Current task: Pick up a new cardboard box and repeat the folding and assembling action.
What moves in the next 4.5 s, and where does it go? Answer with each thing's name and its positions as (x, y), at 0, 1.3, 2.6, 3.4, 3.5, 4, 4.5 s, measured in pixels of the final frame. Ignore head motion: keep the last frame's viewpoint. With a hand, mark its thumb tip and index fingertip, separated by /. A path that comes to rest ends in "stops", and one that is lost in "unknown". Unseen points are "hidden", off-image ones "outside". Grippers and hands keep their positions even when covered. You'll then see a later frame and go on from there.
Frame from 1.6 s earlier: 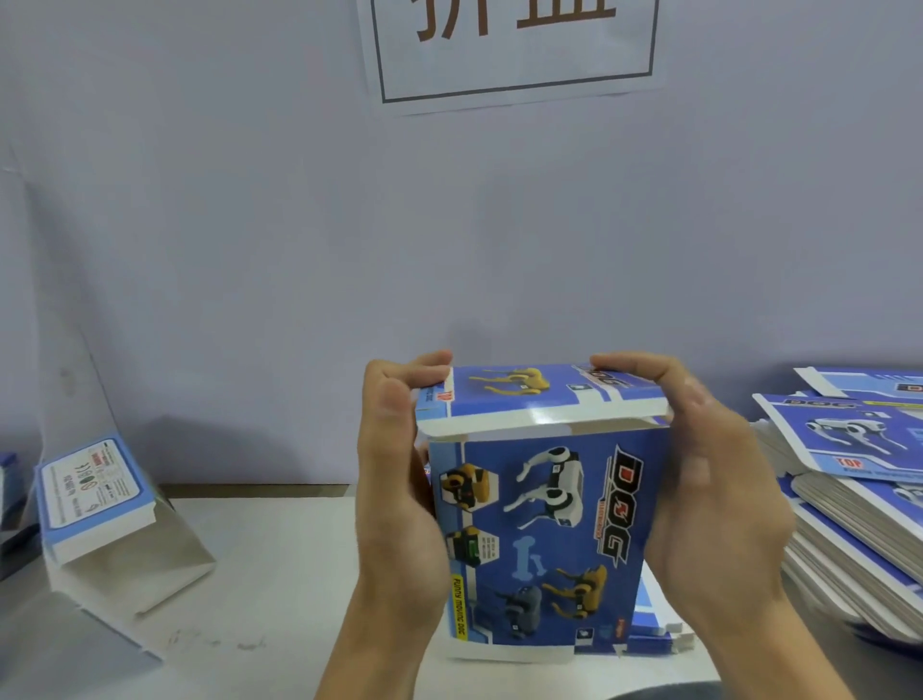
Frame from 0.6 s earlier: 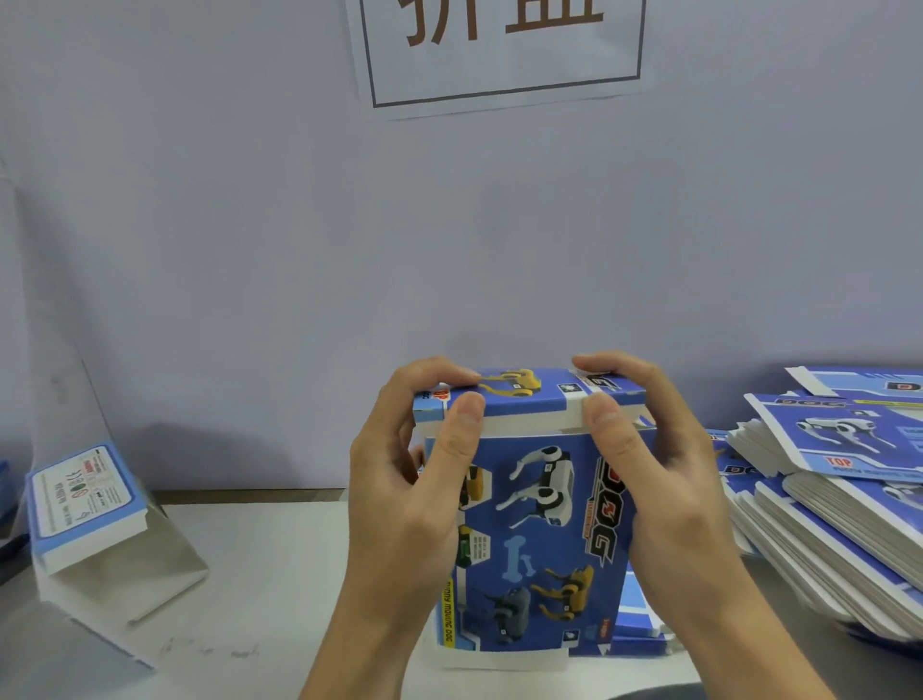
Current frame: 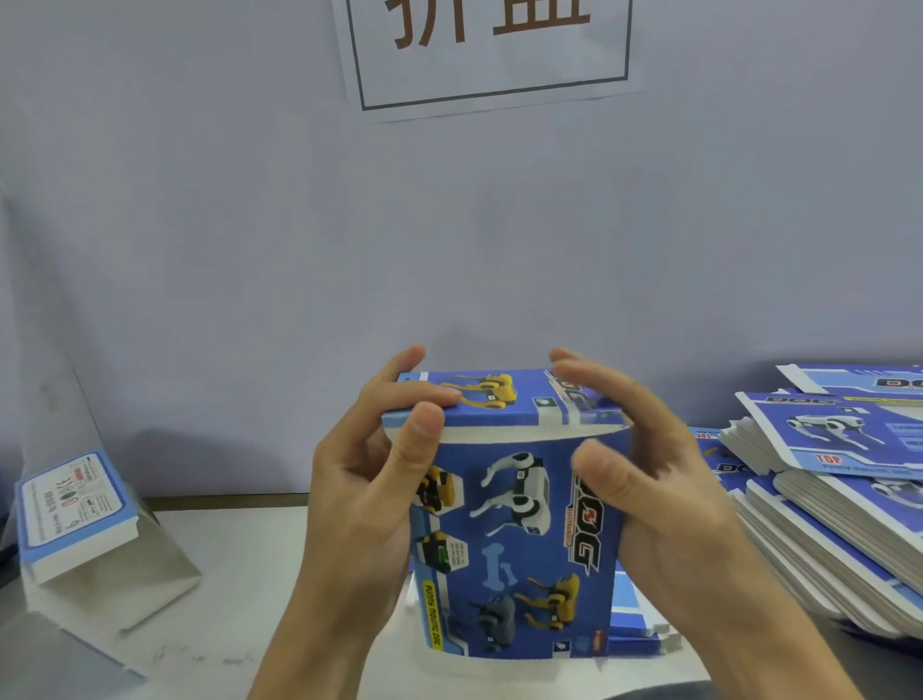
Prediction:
blue robot dog toy box: (512, 512) (524, 507) (475, 536) (524, 573) (518, 577) (507, 589) (510, 598)
left hand: (437, 400)/(452, 401) (504, 429)/(483, 384) (439, 433)/(426, 410) (501, 437)/(462, 401) (497, 439)/(463, 401) (442, 446)/(463, 481) (425, 447)/(440, 435)
right hand: (580, 456)/(545, 385) (646, 385)/(631, 346) (523, 524)/(543, 415) (547, 453)/(562, 381) (545, 454)/(546, 394) (551, 436)/(517, 458) (563, 453)/(529, 441)

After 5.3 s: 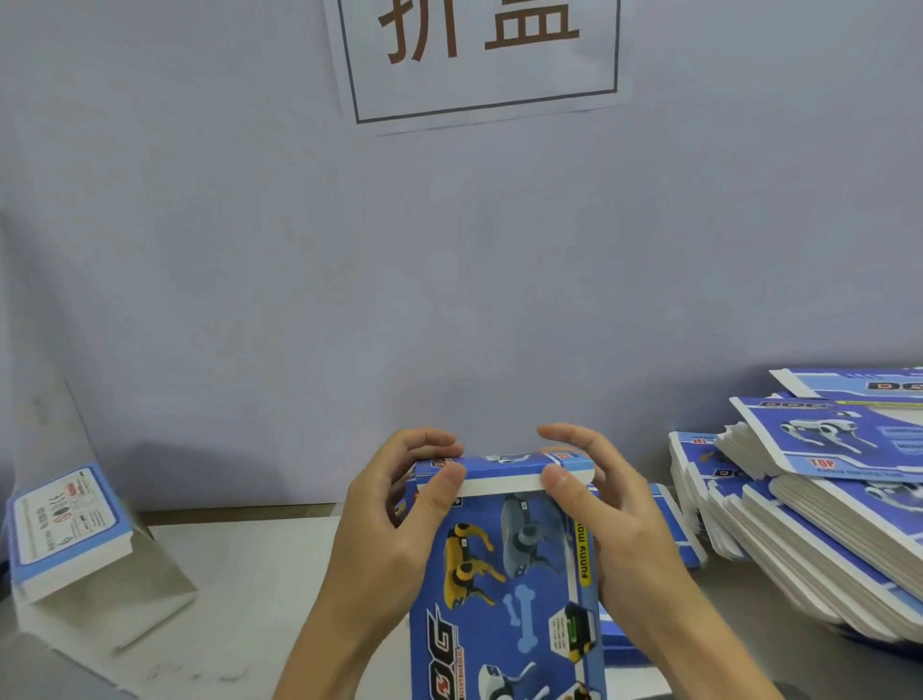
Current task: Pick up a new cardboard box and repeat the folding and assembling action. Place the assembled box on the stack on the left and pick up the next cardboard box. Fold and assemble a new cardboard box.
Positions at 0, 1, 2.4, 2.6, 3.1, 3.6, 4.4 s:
blue robot dog toy box: (505, 592) (447, 407) (79, 466) stops
blue robot dog toy box: (601, 615) (601, 615) (519, 613) (513, 597) (537, 415) (496, 455) (486, 471)
left hand: (456, 472)/(459, 447) (426, 501)/(409, 416) (476, 638)/(489, 580) (468, 598)/(491, 587) (436, 449)/(372, 403) (430, 429)/(427, 426) (481, 445)/(429, 412)
right hand: (544, 468)/(538, 435) (692, 454)/(641, 434) (522, 646)/(509, 580) (511, 609)/(500, 561) (589, 422)/(576, 437) (586, 435)/(579, 401) (564, 431)/(565, 368)

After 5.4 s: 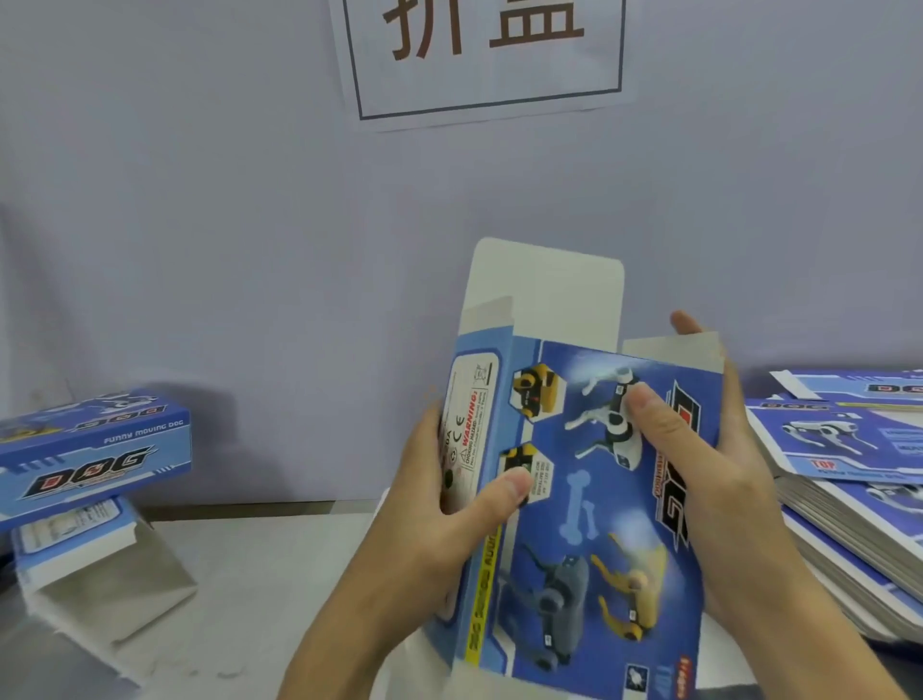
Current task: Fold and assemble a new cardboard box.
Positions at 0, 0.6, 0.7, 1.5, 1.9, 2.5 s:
blue robot dog toy box: (577, 512) (533, 538) (530, 537) (534, 542) (539, 566) (537, 560)
left hand: (521, 484)/(482, 384) (497, 397)/(442, 303) (490, 399)/(442, 310) (434, 377)/(465, 385) (439, 416)/(459, 442) (445, 415)/(449, 352)
right hand: (631, 393)/(676, 311) (561, 426)/(646, 307) (555, 424)/(633, 311) (614, 404)/(542, 377) (600, 409)/(566, 426) (611, 421)/(574, 351)

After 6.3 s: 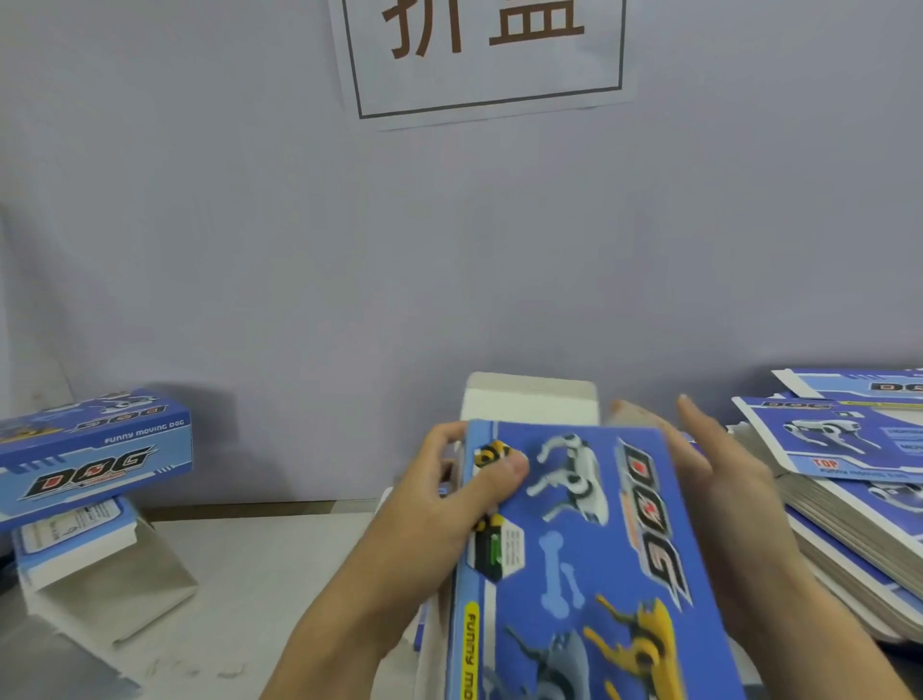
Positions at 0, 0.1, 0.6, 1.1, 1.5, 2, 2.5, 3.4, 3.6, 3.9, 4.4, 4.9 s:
blue robot dog toy box: (577, 577) (565, 548) (528, 513) (552, 525) (556, 557) (549, 555) (548, 550) (530, 550) (527, 553) (528, 554) (508, 523) (444, 380)
left hand: (531, 451)/(505, 426) (483, 432)/(473, 414) (463, 389)/(441, 327) (477, 384)/(463, 371) (433, 407)/(449, 430) (424, 393)/(456, 404) (465, 391)/(472, 392) (480, 405)/(478, 416) (494, 416)/(492, 423) (526, 472)/(506, 439) (490, 428)/(448, 372) (357, 374)/(342, 389)
right hand: (657, 403)/(588, 420) (581, 408)/(545, 450) (580, 433)/(608, 302) (649, 361)/(574, 378) (617, 395)/(602, 407) (631, 397)/(588, 408) (573, 383)/(572, 372) (624, 410)/(567, 420) (612, 411)/(564, 438) (593, 429)/(565, 441) (579, 377)/(588, 352) (505, 418)/(492, 492)

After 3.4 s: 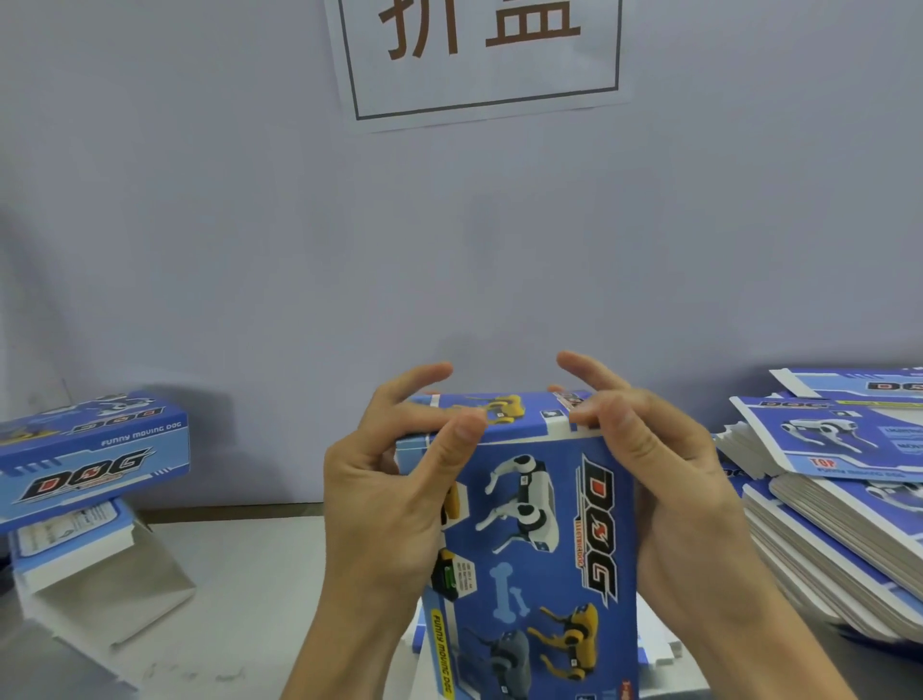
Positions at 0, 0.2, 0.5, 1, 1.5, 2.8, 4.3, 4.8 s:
blue robot dog toy box: (526, 551) (523, 554) (524, 555) (505, 524) (441, 380) (524, 565) (517, 596) (549, 561)
left hand: (476, 406)/(474, 417) (489, 417)/(488, 424) (522, 473)/(502, 439) (486, 429)/(444, 373) (353, 375)/(339, 391) (489, 447)/(461, 412) (421, 442)/(455, 469) (415, 412)/(454, 414)
right hand: (620, 410)/(563, 421) (608, 411)/(561, 439) (589, 429)/(561, 441) (576, 378)/(585, 353) (502, 419)/(489, 493) (554, 450)/(572, 380) (595, 447)/(553, 467) (576, 379)/(552, 400)

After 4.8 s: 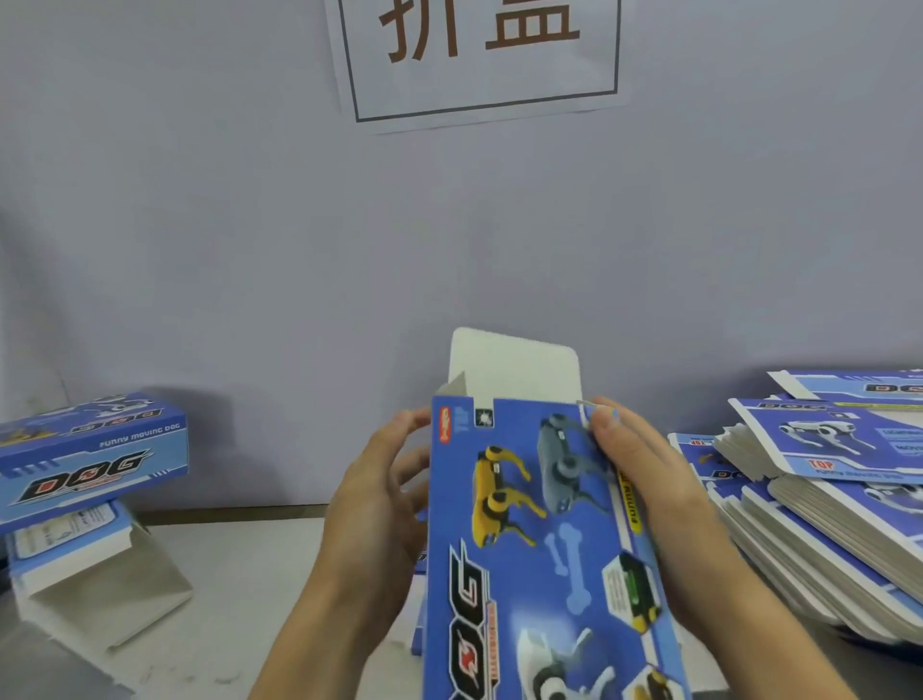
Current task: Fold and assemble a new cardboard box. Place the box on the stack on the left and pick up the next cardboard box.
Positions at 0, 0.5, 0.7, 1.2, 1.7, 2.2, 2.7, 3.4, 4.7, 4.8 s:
blue robot dog toy box: (548, 563) (521, 627) (528, 636) (527, 639) (538, 585) (495, 499) (567, 474) (558, 518) (29, 370) (29, 370)
blue robot dog toy box: (535, 630) (535, 630) (535, 630) (535, 630) (535, 630) (535, 630) (535, 630) (535, 630) (513, 616) (512, 609)
left hand: (415, 414)/(453, 415) (486, 508)/(477, 464) (480, 472)/(486, 466) (479, 484)/(493, 477) (568, 520)/(559, 535) (430, 429)/(475, 435) (434, 421)/(479, 393) (460, 512)/(485, 473) (497, 625)/(499, 584) (493, 602)/(494, 587)
right hand: (576, 381)/(551, 402) (550, 458)/(521, 479) (552, 471)/(540, 482) (547, 492)/(539, 488) (658, 434)/(656, 416) (562, 454)/(551, 410) (621, 418)/(571, 433) (685, 477)/(662, 471) (493, 644)/(487, 557) (494, 620)/(483, 563)

